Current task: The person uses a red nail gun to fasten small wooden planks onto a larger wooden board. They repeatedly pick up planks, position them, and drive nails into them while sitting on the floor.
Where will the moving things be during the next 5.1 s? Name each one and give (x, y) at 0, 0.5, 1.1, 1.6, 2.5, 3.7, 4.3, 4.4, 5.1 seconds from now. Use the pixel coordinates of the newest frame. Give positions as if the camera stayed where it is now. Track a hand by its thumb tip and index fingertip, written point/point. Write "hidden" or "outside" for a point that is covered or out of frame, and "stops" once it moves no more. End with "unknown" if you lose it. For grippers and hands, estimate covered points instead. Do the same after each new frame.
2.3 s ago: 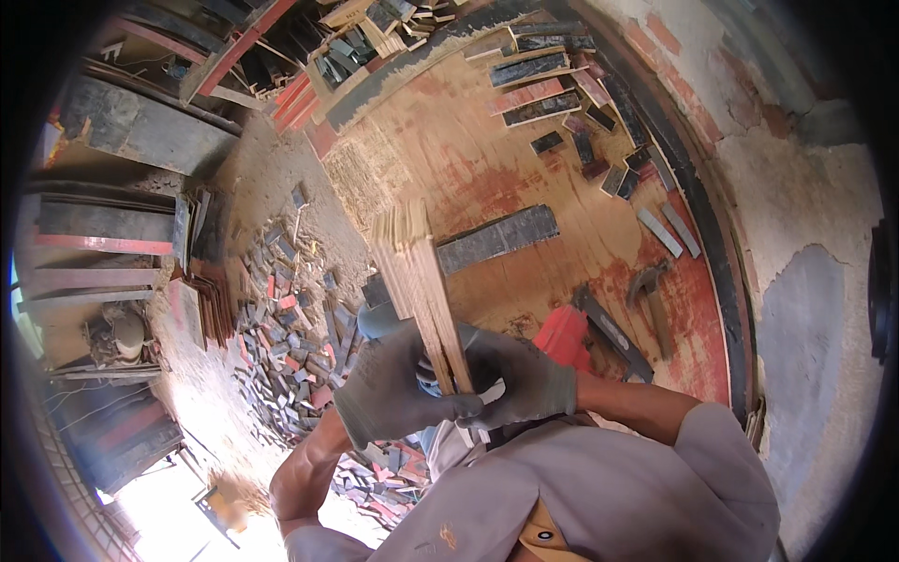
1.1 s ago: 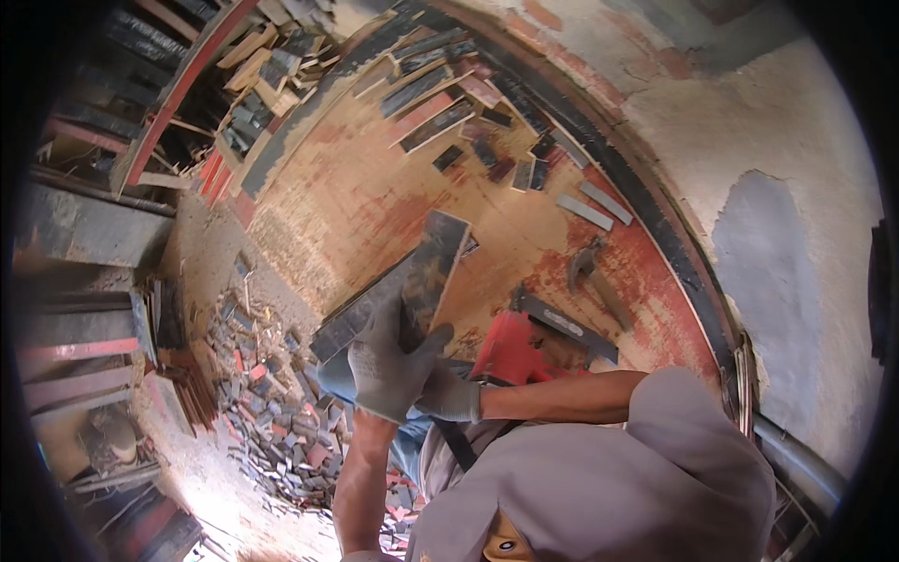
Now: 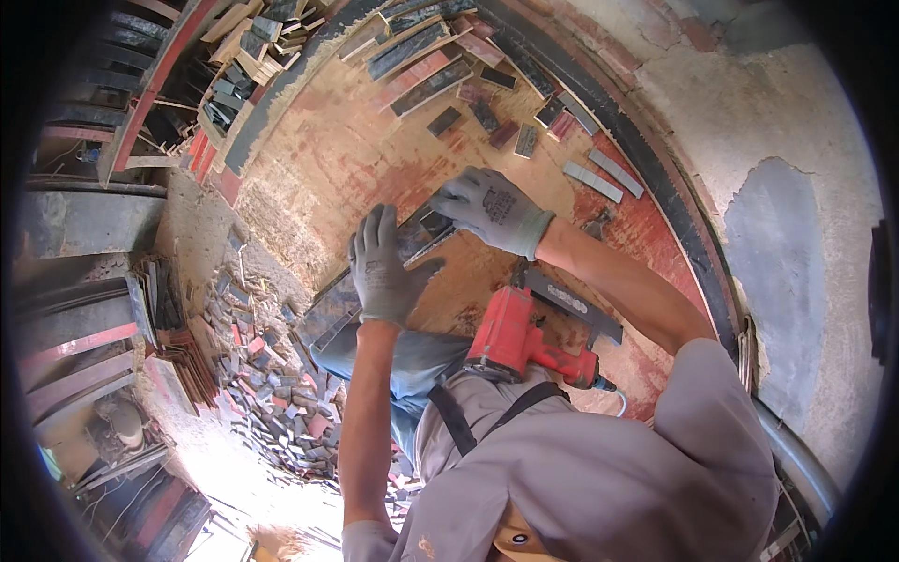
red nail gun: (508, 332) (508, 331) (548, 306) (563, 273) (549, 238) (509, 329) stops
stack of long dark planks: (372, 274) (384, 263) (394, 247) (370, 262) (359, 283) (377, 279) (377, 279) (375, 281) (380, 265)
long dark plank: hidden hidden hidden hidden hidden (437, 293) (365, 283) (378, 272) (382, 267)
small dark grey wood block: (527, 140) (527, 140) (527, 140) (527, 140) (527, 140) (527, 140) (527, 140) (523, 142) (489, 183)
left hand: (430, 253)/(393, 206) (434, 240)/(418, 215) (432, 242)/(419, 218) (437, 243)/(422, 218) (440, 238)/(417, 207) (328, 275)/(302, 250) (395, 281)/(361, 238) (405, 268)/(380, 223) (411, 267)/(391, 233)
right hand: (458, 221)/(437, 203) (536, 369)/(560, 302) (534, 347)/(535, 317) (559, 342)/(552, 311) (569, 314)/(558, 259) (404, 361)/(407, 344) (494, 224)/(496, 198) (527, 163)/(526, 136) (513, 192)/(509, 185)

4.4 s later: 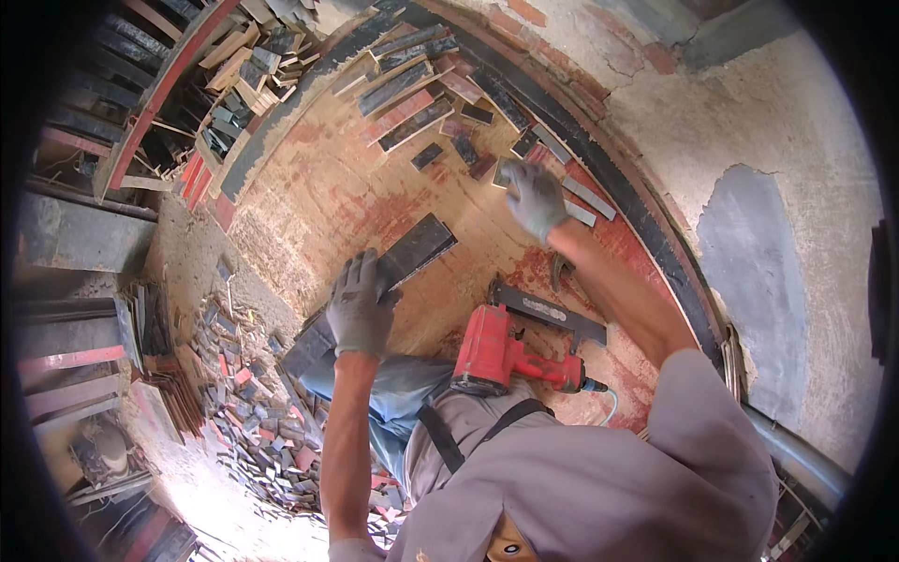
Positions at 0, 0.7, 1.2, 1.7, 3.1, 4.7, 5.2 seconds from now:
red nail gun: (492, 347) (492, 347) (492, 347) (489, 350) (535, 265) (474, 330) (474, 330)
stack of long dark planks: (368, 295) (372, 285) (366, 284) (388, 271) (361, 295) (383, 281) (383, 281)
long dark plank: (368, 295) (372, 292) (364, 297) (374, 287) (369, 303) (254, 470) hidden
long grey plank: hidden hidden hidden hidden hidden (459, 312) (365, 308)
small dark grey wood block: (503, 173) (472, 212) (435, 236) (435, 242) (438, 242) hidden hidden
left hand: (394, 292)/(370, 249) (399, 292)/(380, 260) (437, 262)/(416, 229) (430, 263)/(417, 238) (439, 259)/(424, 238) (285, 406)/(250, 386) (382, 286)/(380, 271)
right hand: (507, 193)/(506, 168) (494, 220)/(490, 214) (496, 278)/(495, 253) (505, 383)/(523, 325) (547, 318)/(531, 279) (431, 352)/(423, 327) (483, 224)/(482, 211)

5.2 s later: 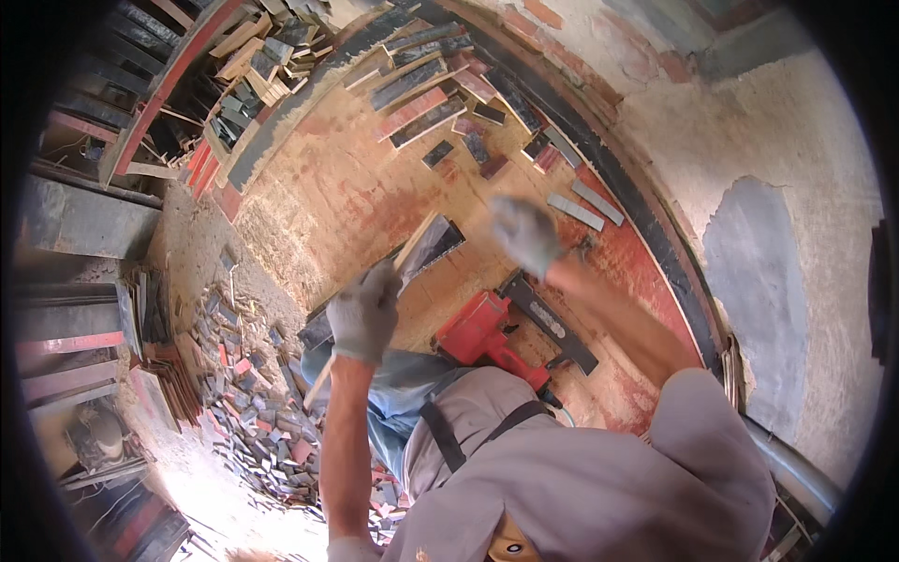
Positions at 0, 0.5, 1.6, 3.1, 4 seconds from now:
red nail gun: (480, 329) (480, 329) (480, 329) (546, 300) (550, 274)
stack of long dark planks: (400, 274) (400, 274) (378, 276) (371, 280) (365, 294)
long grey plank: (372, 302) (384, 288) (370, 289) (370, 292) (369, 300)
small dark red wood block: (493, 166) (500, 181) (443, 244) (447, 245) (440, 248)
left hand: (390, 280)/(389, 265) (420, 273)/(396, 236) (441, 266)/(425, 240) (447, 269)/(433, 246) (449, 268)/(422, 227)
right hand: (495, 223)/(495, 209) (513, 191)/(511, 179) (517, 329)/(525, 296) (533, 356)/(524, 325) (551, 339)/(540, 315)

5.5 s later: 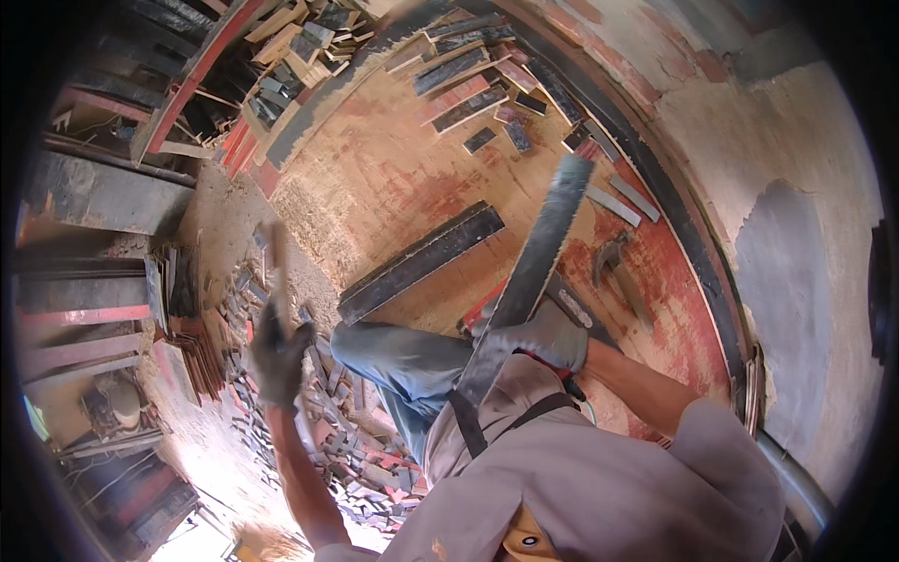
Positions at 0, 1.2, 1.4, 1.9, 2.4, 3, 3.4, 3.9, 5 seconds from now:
red nail gun: (492, 309) (492, 309) (492, 309) (492, 309) (519, 304) (602, 287) (562, 255) (547, 243) (523, 310)
long black plank: (527, 281) (420, 260) (419, 258) (408, 266) (414, 259) (411, 262) (407, 268) (409, 273) (444, 282)
small red wood block: (587, 149) (546, 194) (486, 218) (481, 223) (481, 222) (482, 223) (481, 221) (480, 224) hidden
left hand: (309, 326)/(276, 299) (427, 273)/(419, 239) (432, 270)/(421, 236) (480, 241)/(466, 216) (475, 241)/(466, 220) (479, 244)/(467, 222) (482, 241)/(471, 220) (485, 240)/(462, 203) (459, 228)/(438, 200)
right hand: (488, 339)/(482, 328) (534, 205)/(548, 185) (479, 237)/(495, 207) (526, 349)/(546, 306) (517, 354)/(551, 305) (584, 330)/(578, 318) (568, 330)/(561, 294) (554, 298)/(548, 257) (435, 353)/(448, 315)

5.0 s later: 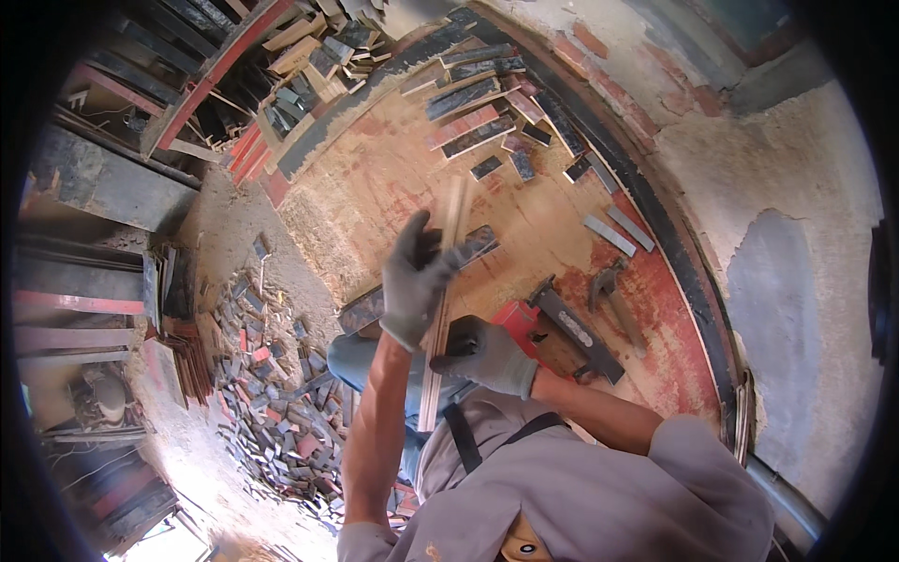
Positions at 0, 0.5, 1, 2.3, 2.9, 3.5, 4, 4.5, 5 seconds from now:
red nail gun: (523, 326) (523, 326) (523, 326) (523, 326) (513, 331) (577, 312) (554, 265) (563, 270) (561, 275)
stack of long dark planks: (400, 281) (400, 281) (400, 281) (414, 273) (435, 262) (427, 260) (404, 268) (397, 273) (396, 280)
long black plank: (444, 302) (386, 330) hidden hidden hidden hidden hidden hidden hidden
long black plank: hidden (484, 334) (458, 298) (404, 286) (414, 279) (409, 283) (407, 291) stops
small black wood block: (577, 169) (577, 169) (577, 169) (476, 247) (473, 248) (474, 250) (480, 256) stops
left hand: (463, 250)/(444, 223) (411, 315)/(397, 293) (469, 344)/(435, 291) (478, 267)/(463, 235) (468, 268)/(459, 243) (471, 268)/(460, 244) (476, 266)/(464, 242) (478, 265)/(465, 238) (479, 272)/(452, 222)
right hand: (433, 370)/(446, 334) (451, 409)/(449, 381) (432, 380)/(423, 367) (538, 345)/(548, 306) (513, 374)/(543, 328) (560, 369)/(558, 344) (552, 320)/(541, 303) (563, 318)/(557, 300) (577, 324)/(560, 296)

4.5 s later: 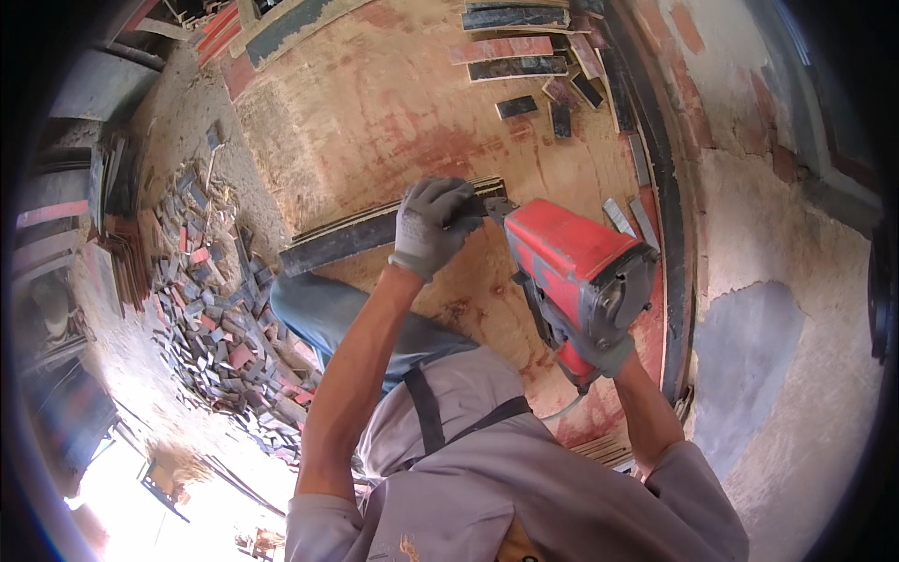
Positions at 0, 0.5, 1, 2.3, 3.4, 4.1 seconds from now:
red nail gun: (579, 264) (566, 258) (486, 317) (469, 298) (456, 297) (560, 306)
stack of long dark planks: (382, 229) (378, 235) (405, 231) (406, 217) (418, 223) (419, 220)
small blue-grey wood block: (560, 118) (560, 118) (560, 118) (556, 118) (480, 197) (482, 201)
left hand: (474, 219)/(469, 184) (472, 227)/(458, 161) (456, 210)/(449, 163) (395, 236)/(391, 184) (470, 213)/(467, 182) (471, 216)/(469, 184)
right hand: (556, 308)/(550, 280) (560, 308)/(554, 276) (495, 341)/(525, 302) (547, 128)/(567, 115) (461, 333)/(502, 289) (538, 339)/(542, 313)

